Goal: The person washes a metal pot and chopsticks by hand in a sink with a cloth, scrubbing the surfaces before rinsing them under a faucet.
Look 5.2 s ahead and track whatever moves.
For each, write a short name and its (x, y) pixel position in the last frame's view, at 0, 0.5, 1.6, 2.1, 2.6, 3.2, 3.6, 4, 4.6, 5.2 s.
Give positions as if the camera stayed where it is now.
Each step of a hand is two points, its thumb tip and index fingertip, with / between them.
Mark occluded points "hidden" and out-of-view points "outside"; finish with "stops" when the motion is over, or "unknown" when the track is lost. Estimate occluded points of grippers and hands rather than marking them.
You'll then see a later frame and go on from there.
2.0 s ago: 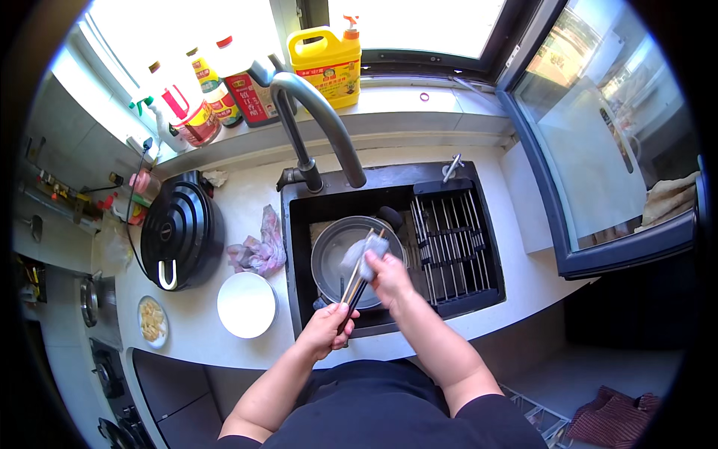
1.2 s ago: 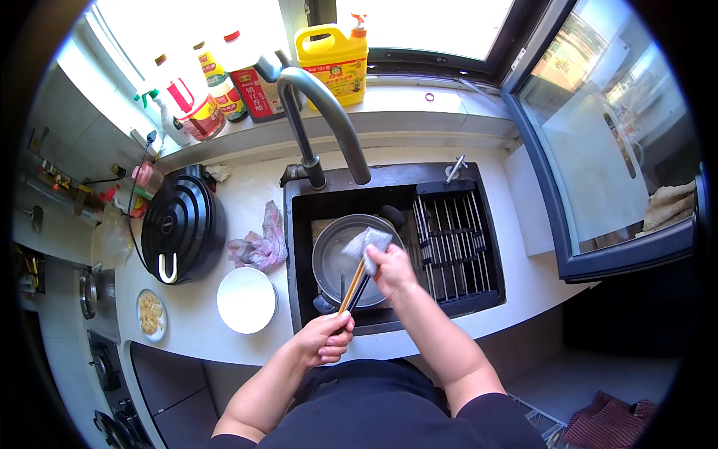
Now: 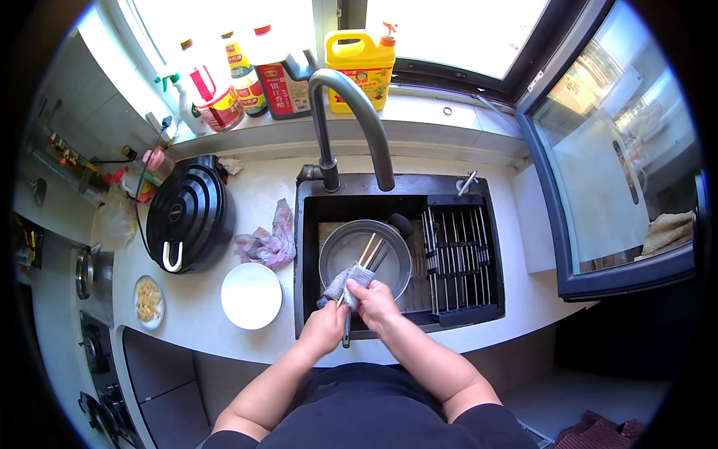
bunch of wooden and black chopsticks: (358, 276) (360, 280) (359, 290) (366, 279) (367, 253) (362, 261) (351, 281) (358, 271) (372, 268) (361, 276)
gray dishcloth: (351, 283) (359, 274) (379, 251) (371, 252) (364, 254) (354, 268) (379, 263) (372, 277) (364, 270) (359, 274)
left hand: (346, 307)/(338, 311) (346, 305)/(355, 318) (344, 311)/(352, 324) (353, 297)/(368, 314) (355, 275)/(351, 284) (351, 287)/(355, 302) (344, 301)/(346, 311) (352, 283)/(356, 294) (347, 295)/(362, 306) (348, 308)/(356, 312)
right hand: (350, 279)/(347, 277) (361, 271)/(356, 269) (376, 247)/(375, 251) (375, 243)/(370, 244) (370, 247)/(364, 249) (356, 262)/(353, 265) (382, 266)/(386, 261) (373, 277)/(370, 279) (374, 267)/(365, 266) (367, 270)/(362, 268)

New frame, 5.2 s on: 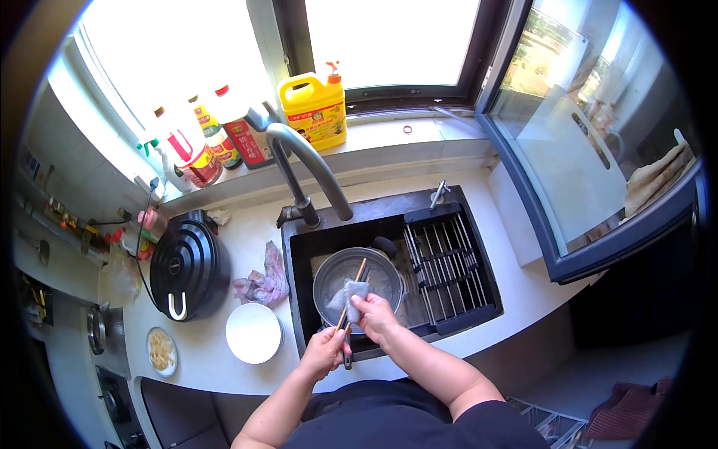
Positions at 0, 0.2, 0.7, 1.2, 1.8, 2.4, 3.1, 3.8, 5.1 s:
bunch of wooden and black chopsticks: (350, 301) (349, 311) (349, 317) (345, 317) (341, 296) (352, 289) (352, 289) (353, 315) (358, 292)
gray dishcloth: (349, 299) (350, 293) (362, 275) (361, 284) (360, 303) (346, 297) (344, 304) (366, 279) (355, 305)
left hand: (342, 332)/(351, 334) (341, 330)/(353, 331) (339, 337)/(347, 339) (336, 333)/(343, 332) (336, 311)/(344, 317) (338, 316)/(346, 324) (337, 321)/(342, 338) (342, 335)/(344, 353) (351, 318)/(359, 331)
right hand: (355, 294)/(351, 293) (353, 286)/(349, 288) (366, 268)/(362, 268) (359, 281)/(360, 272) (362, 300)/(357, 304) (353, 290)/(344, 289) (344, 296)/(341, 300) (367, 274)/(365, 271) (356, 305)/(351, 308)

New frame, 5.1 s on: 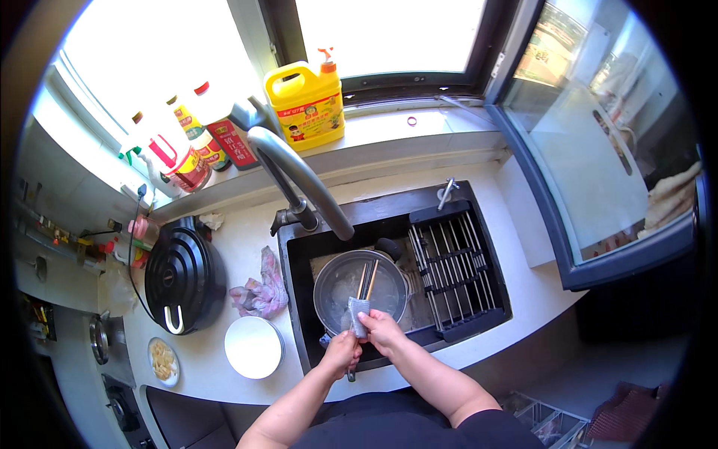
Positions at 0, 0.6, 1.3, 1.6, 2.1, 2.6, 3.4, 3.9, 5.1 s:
bunch of wooden and black chopsticks: (361, 301) (357, 329) (347, 333) (339, 326) (346, 297) (361, 300) (343, 300) (352, 308) (341, 313)
gray dishcloth: (358, 314) (373, 290) (374, 301) (367, 291) (368, 305) (366, 299) (358, 323) (370, 306) (364, 302)
left hand: (354, 329)/(362, 341) (351, 352)/(352, 364) (338, 355)/(333, 351) (335, 352)/(328, 353) (345, 323)/(348, 327) (360, 331)/(362, 334) (350, 334)/(345, 336) (352, 338)/(345, 339) (345, 337)/(347, 337)
right hand: (359, 314)/(354, 317) (373, 288)/(373, 281) (369, 294)/(371, 293) (375, 293)/(378, 284) (371, 303)/(365, 302) (370, 289)/(362, 295) (354, 321)/(354, 309) (368, 301)/(369, 292) (361, 304)/(361, 305)

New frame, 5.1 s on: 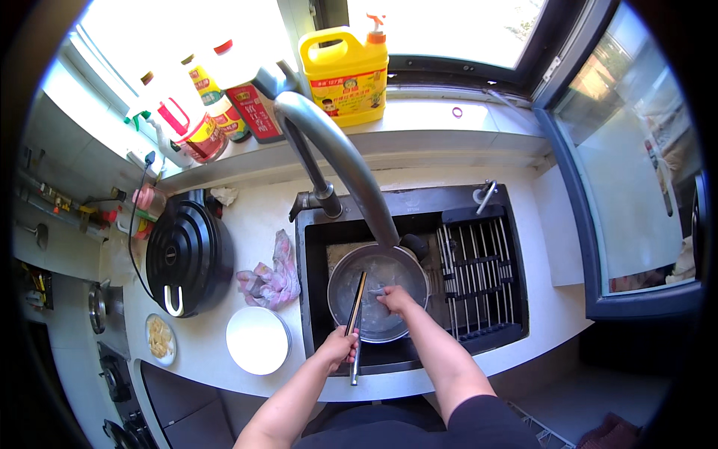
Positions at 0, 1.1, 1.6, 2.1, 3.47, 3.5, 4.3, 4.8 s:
bunch of wooden and black chopsticks: (355, 308) (375, 316) (377, 336) (367, 340) (370, 294) (370, 294) (373, 311) (374, 320)
gray dishcloth: (379, 296) (361, 319) (403, 285) (391, 294) (363, 318) (363, 319) (396, 280) (380, 290)
left hand: (357, 334)/(358, 334) (361, 341)/(371, 360) (362, 359)/(362, 348) (359, 363)/(357, 353) (361, 326)/(366, 344) (359, 324)/(365, 342) (368, 347)/(363, 352) (362, 342)/(369, 365)
right hand: (376, 299)/(375, 299) (369, 319)/(366, 310) (404, 278)/(401, 279) (395, 294)/(395, 289) (370, 307)/(367, 306) (365, 312)/(362, 310) (400, 272)/(397, 272) (384, 283)/(379, 282)

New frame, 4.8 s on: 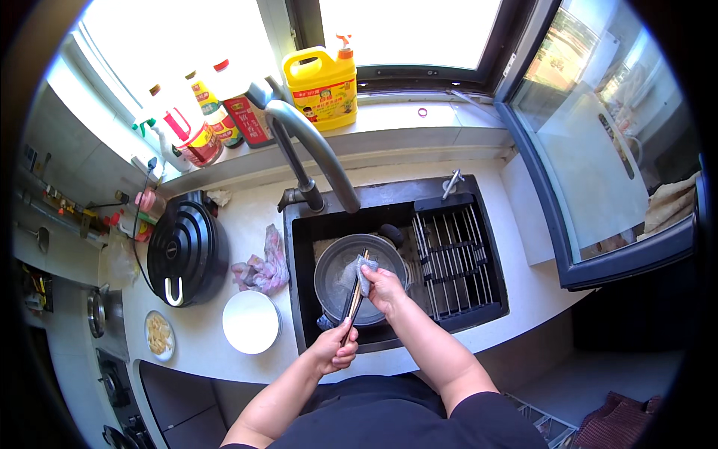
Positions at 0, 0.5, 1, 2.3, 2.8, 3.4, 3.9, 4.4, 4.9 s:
bunch of wooden and black chopsticks: (355, 297) (349, 310) (341, 286) (356, 303) (348, 307) (350, 283) (357, 302) (348, 267) (310, 267)
gray dishcloth: (360, 274) (362, 286) (367, 289) (375, 265) (368, 288) (365, 292) (373, 263) (341, 304) (355, 309)
left hand: (346, 319)/(353, 339) (344, 331)/(347, 347) (343, 303)/(343, 312) (345, 327)/(352, 342) (338, 325)/(339, 335) (339, 300)/(345, 305) (345, 324)/(347, 316) (320, 296)/(328, 298) (322, 266)/(328, 262)
right hand: (363, 267)/(359, 266) (357, 280)/(359, 283) (367, 287)/(366, 287) (372, 261)/(372, 260) (366, 290)/(368, 290) (367, 289)/(363, 289) (379, 257)/(372, 260) (336, 306)/(335, 297) (352, 311)/(344, 302)

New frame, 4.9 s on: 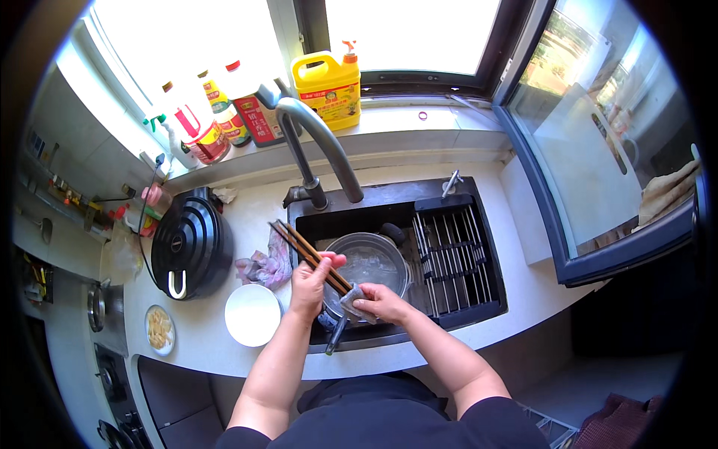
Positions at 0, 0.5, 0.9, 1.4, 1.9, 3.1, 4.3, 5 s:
bunch of wooden and black chopsticks: (314, 259) (305, 271) (315, 273) (313, 266) (328, 284) (358, 266) (347, 278) (353, 310)
gray dishcloth: (357, 303) (364, 279) (371, 278) (356, 299) (371, 274) (348, 280) (356, 287) (369, 274)
left hand: (326, 259)/(332, 255) (309, 263)/(312, 255) (328, 266)/(330, 262) (328, 268)/(332, 267) (335, 293)/(338, 295) (346, 299)/(351, 307) (346, 315)/(351, 326) (351, 331)/(352, 335)
right hand: (354, 305)/(347, 297) (370, 277)/(361, 273) (372, 269)/(371, 277) (357, 296)/(352, 281) (373, 279)/(374, 271) (354, 280)/(351, 278) (356, 277)/(350, 278) (365, 269)/(371, 270)

